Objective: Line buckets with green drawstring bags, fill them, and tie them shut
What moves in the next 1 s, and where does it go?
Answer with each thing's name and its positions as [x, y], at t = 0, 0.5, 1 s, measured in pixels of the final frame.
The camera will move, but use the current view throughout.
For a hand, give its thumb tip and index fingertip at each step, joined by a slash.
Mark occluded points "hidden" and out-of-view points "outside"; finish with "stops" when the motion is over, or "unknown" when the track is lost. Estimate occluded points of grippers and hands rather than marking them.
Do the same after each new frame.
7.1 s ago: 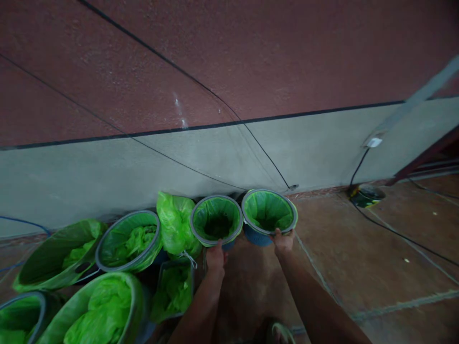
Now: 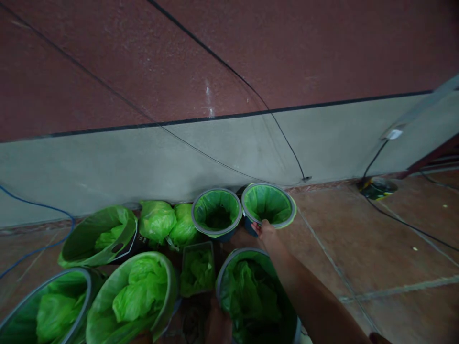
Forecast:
right hand: [262, 220]/[260, 218] [290, 268]/[291, 264] [292, 303]/[292, 300]

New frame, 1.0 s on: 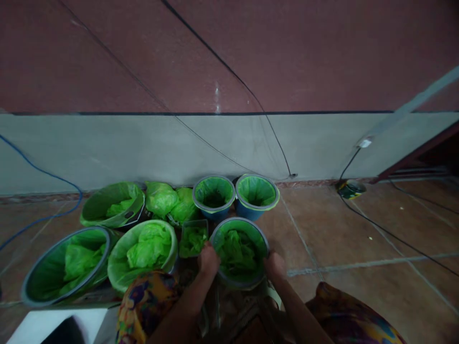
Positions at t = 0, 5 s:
wide grey bucket rim ring: [239, 251] [240, 192]
left hand: [212, 255]/[211, 248] [216, 210]/[221, 205]
right hand: [266, 260]/[267, 259] [266, 274]/[269, 278]

